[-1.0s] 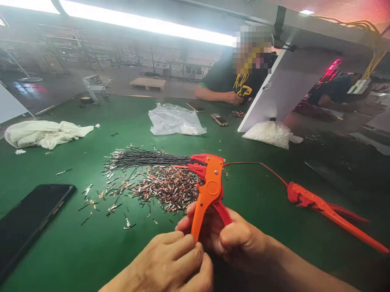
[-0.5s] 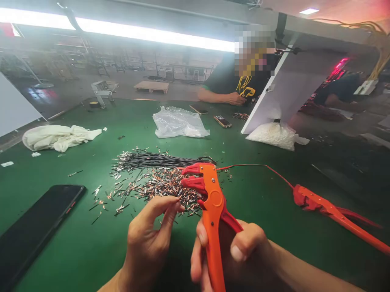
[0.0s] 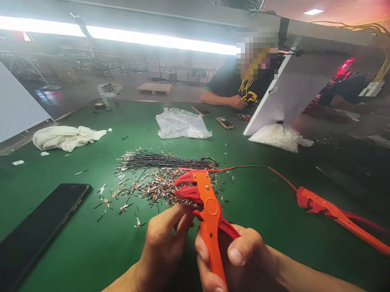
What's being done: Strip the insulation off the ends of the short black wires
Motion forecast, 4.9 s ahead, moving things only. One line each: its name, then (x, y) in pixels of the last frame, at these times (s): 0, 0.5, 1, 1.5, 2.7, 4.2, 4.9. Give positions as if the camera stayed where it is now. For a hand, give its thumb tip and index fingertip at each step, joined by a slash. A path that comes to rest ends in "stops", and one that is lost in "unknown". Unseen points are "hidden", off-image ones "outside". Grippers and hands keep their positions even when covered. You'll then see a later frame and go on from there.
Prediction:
orange and red wire stripper: (210, 211) (213, 203) (210, 198) (220, 197) (212, 216) (219, 216) (215, 207)
short black wire: hidden hidden hidden (197, 215) (171, 199) (176, 198) (178, 194)
left hand: (192, 217)/(200, 214) (190, 214)/(198, 213) (183, 209)/(188, 209) (191, 224)/(198, 225) (161, 203)/(167, 201) (166, 199)/(172, 198) (169, 196)/(176, 199)
right hand: (235, 254)/(205, 254) (220, 230)/(218, 249) (219, 222)/(204, 239) (221, 238)/(205, 217) (228, 271)/(199, 256) (224, 267)/(218, 267) (225, 247)/(215, 249)

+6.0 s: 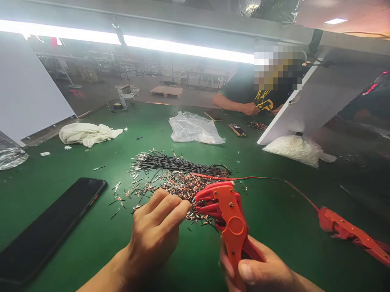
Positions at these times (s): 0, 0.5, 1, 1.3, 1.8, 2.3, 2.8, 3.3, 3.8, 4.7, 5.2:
orange and red wire stripper: (234, 224) (235, 224) (237, 222) (234, 224) (237, 226) (241, 228) (240, 226) (235, 228) (235, 229) (236, 227) (235, 224)
short black wire: hidden hidden hidden hidden (197, 205) (197, 205) (198, 205) (198, 205) (195, 210) (195, 215) (196, 203)
left hand: (176, 204)/(190, 210) (176, 205)/(191, 210) (181, 208)/(191, 209) (183, 207)/(191, 206) (180, 208)/(193, 209) (179, 209)/(192, 216) (182, 206)/(194, 211) (186, 206)/(195, 212) (185, 210)/(193, 221) (187, 212)/(190, 224) (185, 203)/(188, 212)
right hand: (243, 273)/(230, 277) (240, 267)/(234, 275) (239, 259)/(231, 261) (243, 270)/(225, 272) (245, 277)/(232, 281) (246, 283)/(242, 276) (243, 271)/(236, 269) (246, 274)/(233, 283) (243, 280)/(230, 286) (244, 271)/(235, 287) (241, 262)/(226, 275)

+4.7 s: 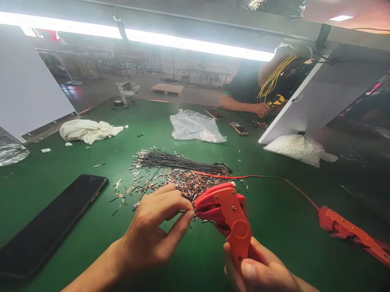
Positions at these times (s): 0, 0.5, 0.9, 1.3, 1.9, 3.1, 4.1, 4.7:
orange and red wire stripper: (237, 225) (236, 222) (239, 225) (232, 217) (237, 222) (240, 227) (241, 218) (259, 193)
short black wire: (196, 213) (198, 201) hidden hidden hidden hidden hidden hidden
left hand: (188, 209)/(192, 221) (187, 201)/(190, 209) (184, 202)/(194, 203) (190, 215)/(202, 212) (170, 197)/(187, 197) (185, 201)/(193, 209) (179, 194)/(185, 198) (203, 232)/(211, 229)
right hand: (245, 268)/(235, 283) (242, 259)/(227, 271) (243, 278)/(219, 267) (247, 255)/(224, 268) (252, 276)/(224, 276) (244, 286)/(236, 280) (255, 267)/(224, 262) (236, 222)/(233, 210)

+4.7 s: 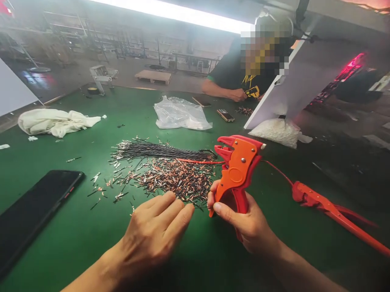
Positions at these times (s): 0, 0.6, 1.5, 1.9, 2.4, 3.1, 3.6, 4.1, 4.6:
orange and red wire stripper: (236, 174) (227, 181) (209, 176) (227, 160) (217, 184) (203, 190) (203, 195) (203, 199) (204, 202)
left hand: (183, 216)/(191, 212) (189, 216)/(196, 211) (185, 212)/(187, 224) (179, 204)/(186, 199) (171, 206)/(180, 200) (201, 242)/(212, 248) (198, 249)/(197, 264) (172, 207)/(181, 202) (181, 205)/(187, 207)
right hand: (215, 202)/(213, 192) (210, 210)/(208, 202) (215, 194)/(209, 186) (211, 180)/(212, 175) (224, 228)/(206, 221) (214, 249)/(189, 217) (217, 262)/(188, 228) (223, 251)/(188, 233) (224, 252)/(194, 234)

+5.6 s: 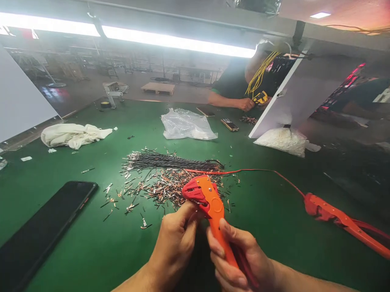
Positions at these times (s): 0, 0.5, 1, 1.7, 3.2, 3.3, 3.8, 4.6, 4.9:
orange and red wire stripper: (214, 208) (222, 198) (226, 196) hidden (220, 229) (220, 229) (224, 225) (222, 216) (220, 218)
short black wire: hidden hidden (207, 219) hidden hidden hidden (186, 202) (188, 197) (187, 197)
left hand: (200, 213)/(206, 218) (189, 210)/(197, 210) (201, 228)/(208, 229) (189, 216)/(193, 209) (175, 201)/(181, 207) (175, 201)/(182, 208) (179, 201)/(185, 203) (179, 197)/(180, 206) (179, 197)/(181, 204)
right hand: (221, 218)/(220, 252) (224, 218)/(208, 222) (221, 228)/(210, 224) unknown

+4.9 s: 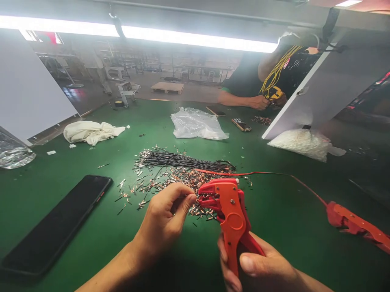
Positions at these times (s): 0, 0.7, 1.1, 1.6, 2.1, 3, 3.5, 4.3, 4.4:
orange and red wire stripper: (233, 221) (250, 195) (260, 185) (244, 183) (230, 209) (231, 206) (228, 212) stops
short black wire: (199, 197) (223, 228) hidden hidden hidden hidden (213, 208) hidden hidden
left hand: (191, 196)/(193, 203) (211, 226)/(214, 235) (207, 225)/(212, 231) (204, 215)/(209, 218) (201, 214)/(208, 219) (193, 205)/(200, 207) (208, 210)/(213, 215) (217, 213)/(224, 215) (217, 214)/(224, 212)
right hand: (245, 262)/(226, 260) (234, 222)/(231, 213) (240, 206)/(236, 199) (232, 208)/(229, 201) (257, 271)/(217, 247) (257, 270)/(219, 231) (251, 260)/(220, 243) (238, 234)/(229, 255) (239, 234)/(229, 255)

